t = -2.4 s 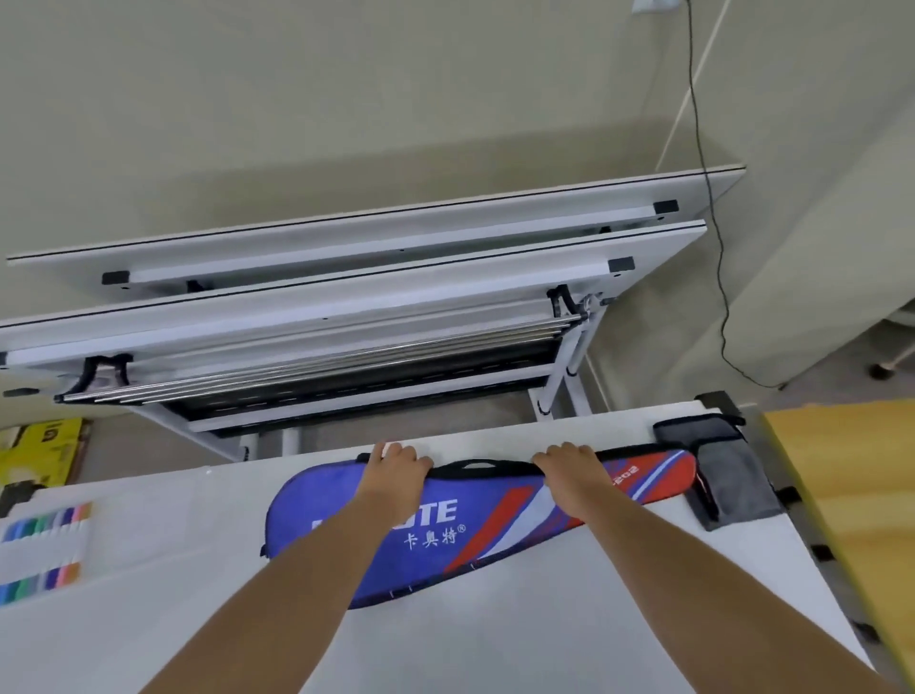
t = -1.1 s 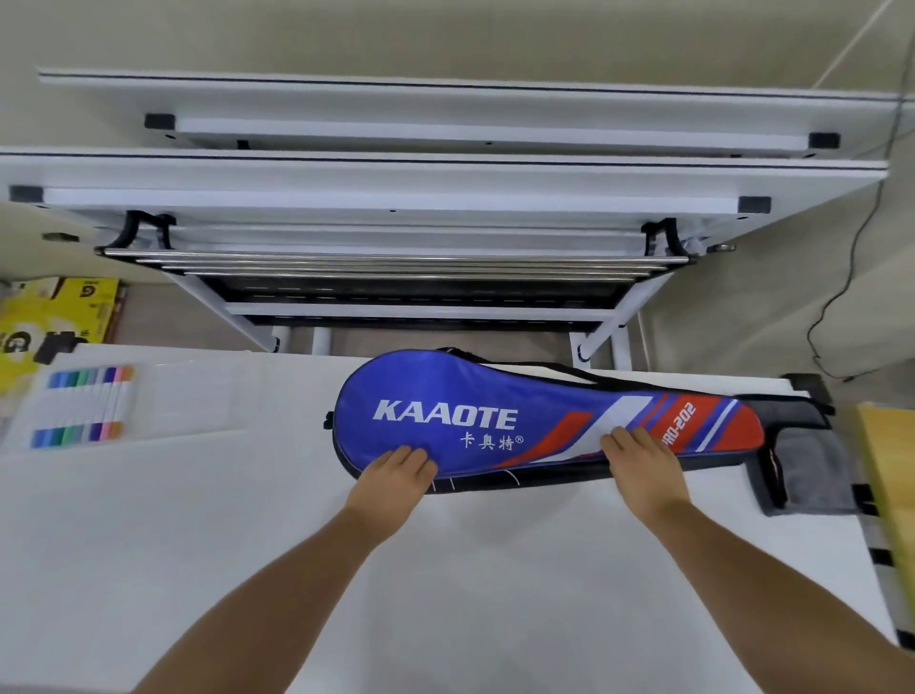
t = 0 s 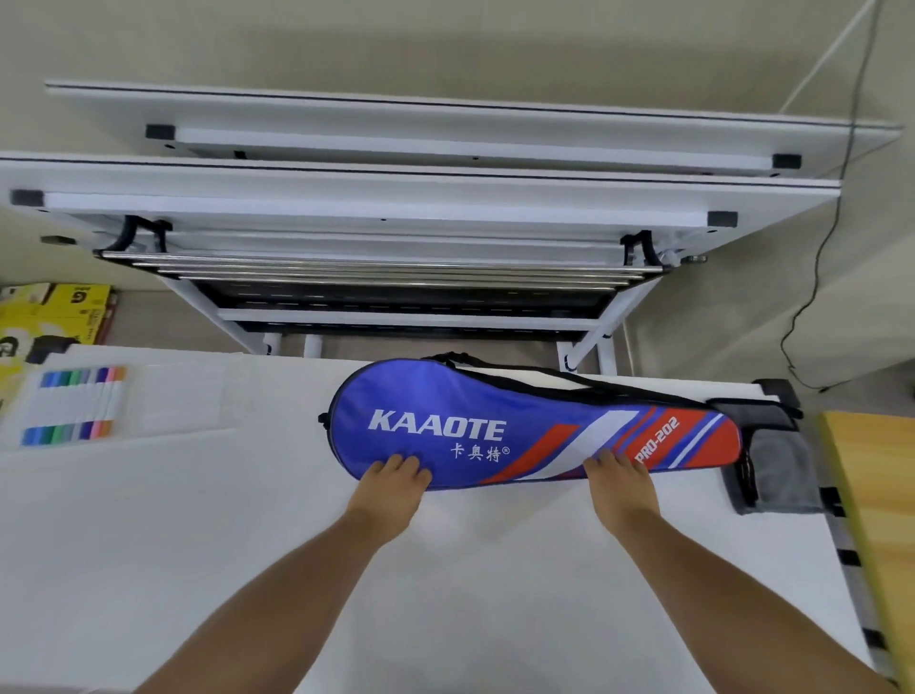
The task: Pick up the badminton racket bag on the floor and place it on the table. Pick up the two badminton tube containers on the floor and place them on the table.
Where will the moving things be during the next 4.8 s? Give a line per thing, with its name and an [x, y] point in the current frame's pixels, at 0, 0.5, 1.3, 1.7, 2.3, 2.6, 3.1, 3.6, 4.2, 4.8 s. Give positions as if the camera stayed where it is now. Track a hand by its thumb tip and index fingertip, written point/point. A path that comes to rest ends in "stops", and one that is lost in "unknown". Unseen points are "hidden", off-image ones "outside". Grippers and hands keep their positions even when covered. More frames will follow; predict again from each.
blue and red KAAOTE racket bag: [526, 429] [508, 424] stops
Yaoyang 3800 shuttlecock tube: [144, 604] [144, 604] [144, 604] [144, 604] [144, 604] [144, 604] [144, 604] [144, 604] [121, 620] outside
blue and white BADMINTON tube: hidden outside outside outside outside outside outside outside [79, 681] outside
left hand: [402, 513]/[411, 485] [325, 667]/[319, 660] outside outside outside outside outside outside outside outside
right hand: [605, 490]/[593, 463] [482, 554]/[472, 538] outside outside outside outside outside outside [158, 658]/[168, 632] outside

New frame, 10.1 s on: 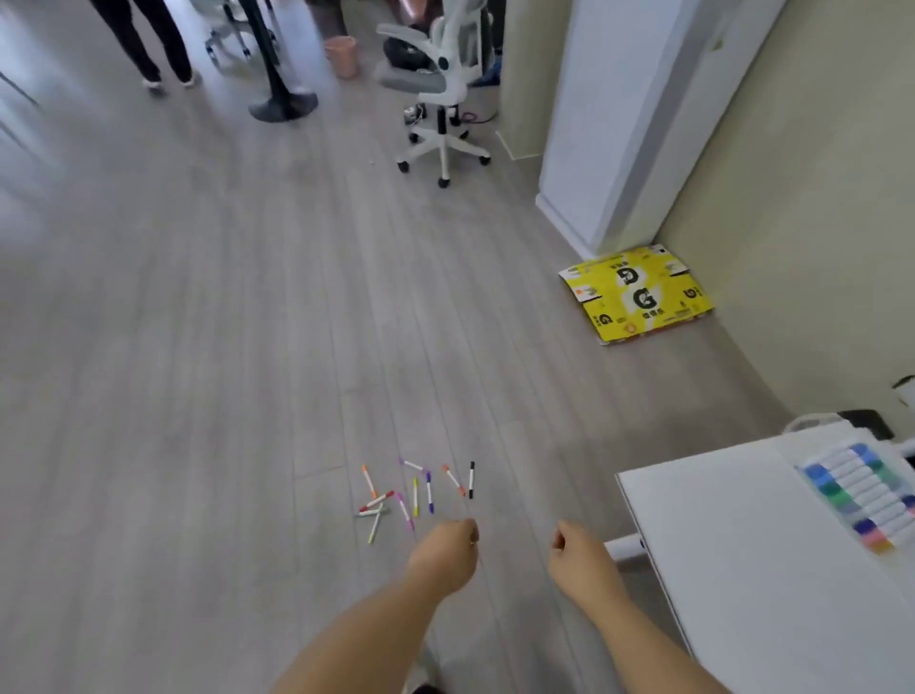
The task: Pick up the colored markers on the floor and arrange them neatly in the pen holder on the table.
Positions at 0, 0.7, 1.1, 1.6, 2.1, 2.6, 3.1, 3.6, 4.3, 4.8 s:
bright orange marker: [369, 481] [369, 481] [369, 481] [369, 481] [369, 481] [369, 483] [374, 461] [415, 452] [419, 454] [434, 484]
red marker: [376, 501] [376, 501] [376, 501] [365, 508] [366, 481] [364, 477] [374, 459] [393, 456] [418, 451] [438, 453]
teal marker: [372, 512] [372, 512] [372, 512] [364, 519] [362, 518] [375, 519] [367, 499] [397, 492] [395, 480] [415, 483]
pale yellow-green marker: [375, 525] [375, 525] [375, 525] [375, 525] [375, 525] [377, 517] hidden hidden hidden [414, 484]
pink marker: [405, 511] [405, 511] [405, 511] [405, 511] [405, 511] [405, 511] [405, 511] [405, 511] [411, 498] [415, 489]
light purple marker: [412, 464] [412, 464] [412, 464] [412, 464] [412, 464] [412, 464] [412, 464] [412, 464] [416, 447] [431, 482]
left hand: [469, 540]/[470, 544] [352, 528]/[357, 529] [362, 519]/[365, 510] [358, 531]/[359, 524] [363, 528]/[361, 525] [373, 528]/[369, 530] [365, 512]/[365, 504] [399, 495]/[395, 502] [394, 490]/[391, 487] [414, 492]/[409, 496]
right hand: [563, 557]/[561, 559] [403, 508]/[411, 513] [382, 498]/[387, 501] [369, 510]/[371, 505] [371, 483]/[373, 482] [363, 484]/[372, 480] [385, 466]/[384, 460] [416, 458]/[421, 454] [419, 462]/[425, 459] [427, 489]/[435, 493]

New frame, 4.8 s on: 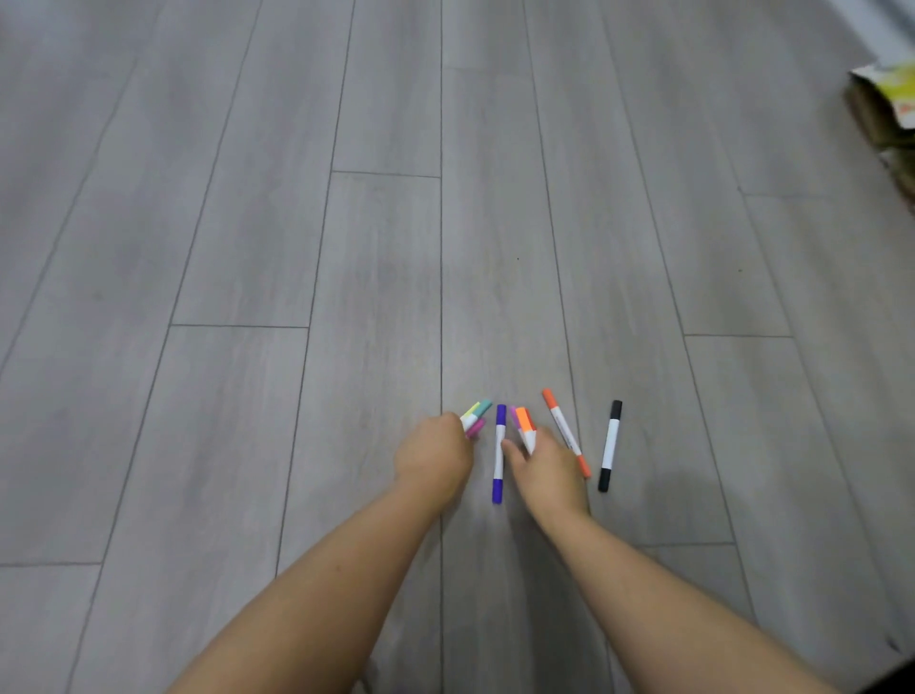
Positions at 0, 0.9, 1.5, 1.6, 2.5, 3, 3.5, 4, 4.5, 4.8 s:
bright orange marker: [526, 428] [640, 393] [621, 423] [615, 421] [863, 386] hidden hidden hidden hidden hidden
red marker: [554, 354] [649, 385] [632, 418] [627, 416] outside hidden hidden hidden hidden hidden
teal marker: [479, 412] [543, 380] [569, 392] [566, 386] [535, 307] hidden hidden hidden hidden hidden
pale yellow-green marker: [470, 414] [533, 376] [558, 387] [554, 381] [515, 304] hidden hidden hidden hidden hidden
pink marker: [476, 428] hidden hidden hidden [523, 350] hidden hidden hidden hidden hidden
dark blue marker: [499, 452] hidden hidden hidden [857, 374] hidden hidden hidden hidden hidden
light purple marker: [518, 421] [647, 370] [632, 402] [628, 399] outside hidden hidden hidden hidden hidden
red-orange marker: [565, 431] [565, 431] [560, 381] [557, 374] [569, 304] hidden hidden hidden hidden hidden
black marker: [609, 445] [609, 445] [634, 465] [641, 487] hidden hidden hidden hidden hidden hidden
left hand: [470, 433]/[453, 437] [545, 394]/[526, 395] [561, 404]/[540, 401] [562, 395]/[536, 390] [531, 346]/[500, 345] unknown
right hand: [509, 437]/[527, 451] [629, 408]/[645, 410] [611, 433]/[626, 441] [613, 431]/[625, 439] [878, 417]/[884, 429] unknown

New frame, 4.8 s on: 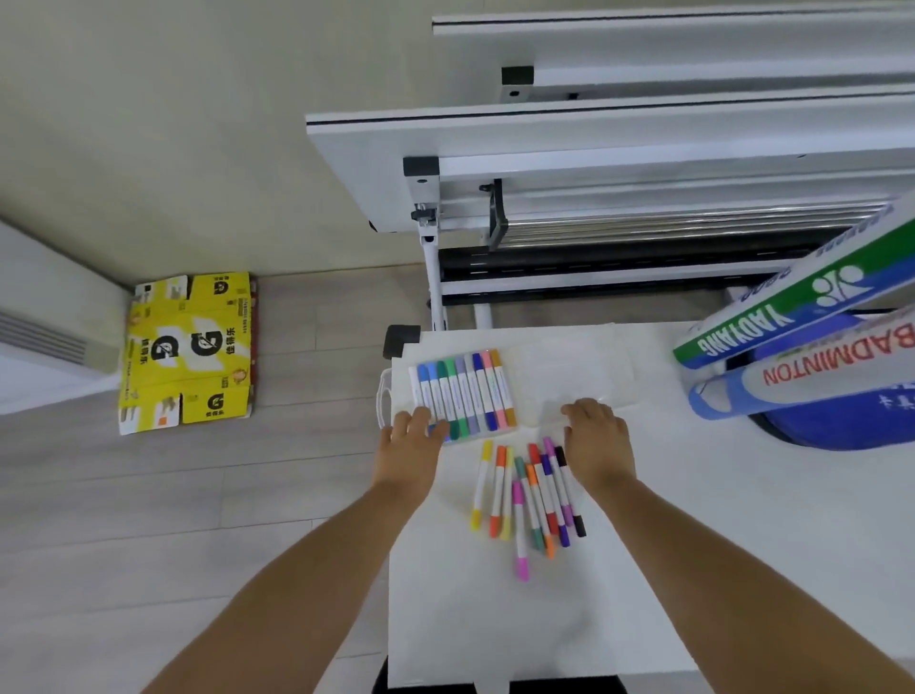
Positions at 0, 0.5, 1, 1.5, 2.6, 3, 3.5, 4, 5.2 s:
yellow marker: [482, 484] [482, 484] [488, 472] [516, 437] [524, 394] stops
black marker: [570, 491] [570, 491] [570, 491] [570, 491] [570, 491] [570, 491] [570, 491] [580, 461] [548, 383]
left hand: [425, 459]/[440, 420] [424, 456]/[436, 420] [489, 489]/[471, 488] [509, 460]/[504, 477] [481, 430]/[479, 381] stops
right hand: [574, 429]/[567, 406] [579, 443]/[567, 430] [568, 477]/[567, 487] [510, 437]/[511, 458] [524, 392]/[532, 405] [542, 404]/[549, 422] [574, 483]/[578, 494] [567, 467]/[573, 479] [532, 390]/[544, 396]

